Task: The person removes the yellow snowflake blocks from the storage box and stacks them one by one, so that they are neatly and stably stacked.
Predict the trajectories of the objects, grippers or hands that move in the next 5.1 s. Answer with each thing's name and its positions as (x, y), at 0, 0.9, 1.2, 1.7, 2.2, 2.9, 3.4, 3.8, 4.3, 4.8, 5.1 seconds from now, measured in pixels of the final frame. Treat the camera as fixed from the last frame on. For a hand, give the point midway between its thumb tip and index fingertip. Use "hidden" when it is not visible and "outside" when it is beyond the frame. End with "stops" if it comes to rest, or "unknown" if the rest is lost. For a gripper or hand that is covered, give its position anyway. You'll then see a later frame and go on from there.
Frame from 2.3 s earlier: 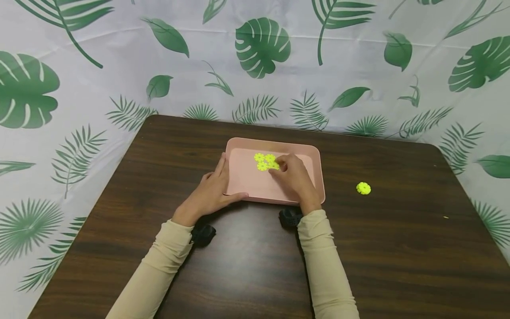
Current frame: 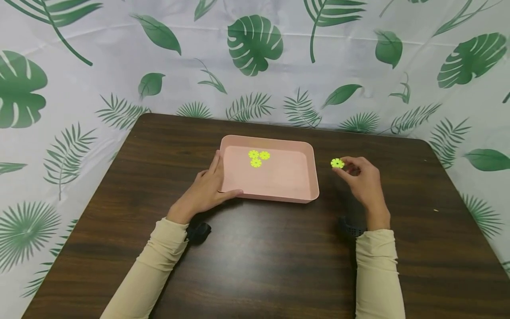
yellow snowflake block: (337, 163) (359, 181) stops
right hand: (339, 165) (363, 182) (363, 183) (361, 183) (348, 166) (264, 155) (257, 163) (257, 164) (257, 165) stops

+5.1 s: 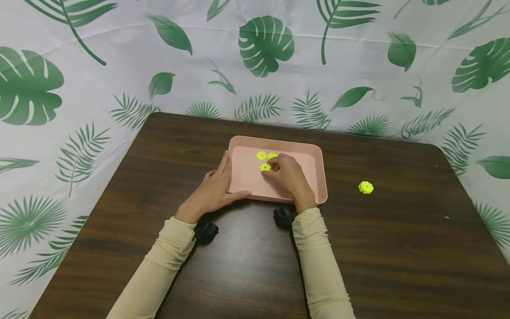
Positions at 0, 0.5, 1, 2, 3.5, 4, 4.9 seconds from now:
yellow snowflake block: (265, 167) (289, 160) (350, 165) (368, 184) hidden (367, 186) (367, 186)
right hand: (266, 169) (290, 164) (353, 167) (371, 186) (353, 165) (287, 151) (274, 161)

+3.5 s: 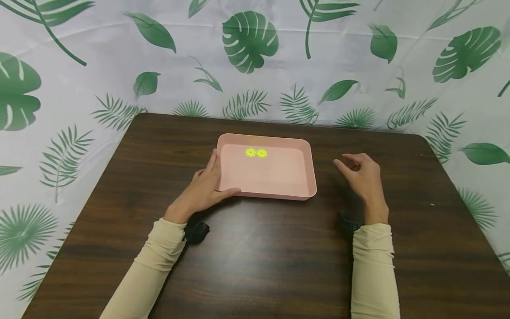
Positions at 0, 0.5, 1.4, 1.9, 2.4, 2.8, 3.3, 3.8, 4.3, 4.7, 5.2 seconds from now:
yellow snowflake block: (261, 153) (261, 153) (261, 156) (260, 156) (262, 158) (261, 156) (287, 152) (343, 159) (364, 176) (359, 177) (358, 176)
right hand: (341, 159) (276, 147) (263, 158) (263, 158) (265, 160) (264, 160) (289, 154) (344, 160) (368, 176) (363, 176) (361, 177)

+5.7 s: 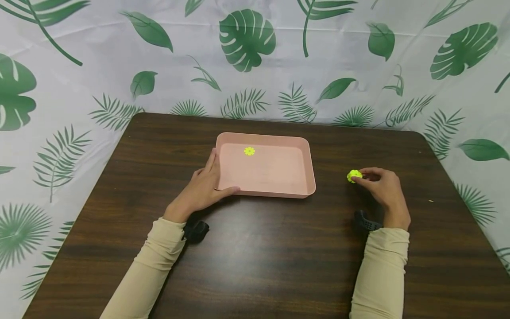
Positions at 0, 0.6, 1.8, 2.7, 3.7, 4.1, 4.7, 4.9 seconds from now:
yellow snowflake block: (249, 151) (249, 151) (249, 152) (249, 156) (251, 153) (276, 150) (335, 156) (356, 162)
right hand: (359, 176) (357, 165) (249, 152) (250, 157) (253, 156) (277, 150) (338, 157) (358, 164)

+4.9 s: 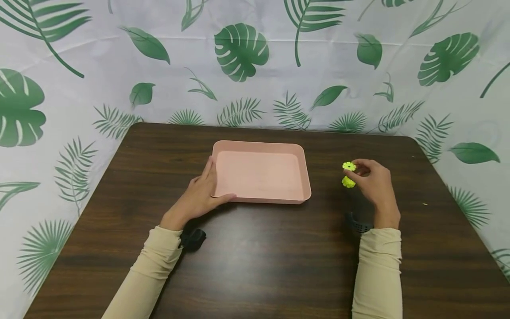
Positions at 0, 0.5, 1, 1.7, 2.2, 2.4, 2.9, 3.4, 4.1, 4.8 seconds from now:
yellow snowflake block: (349, 166) (354, 178) (351, 178) stops
right hand: (351, 168) (358, 179) (355, 178) (354, 179) (349, 176) stops

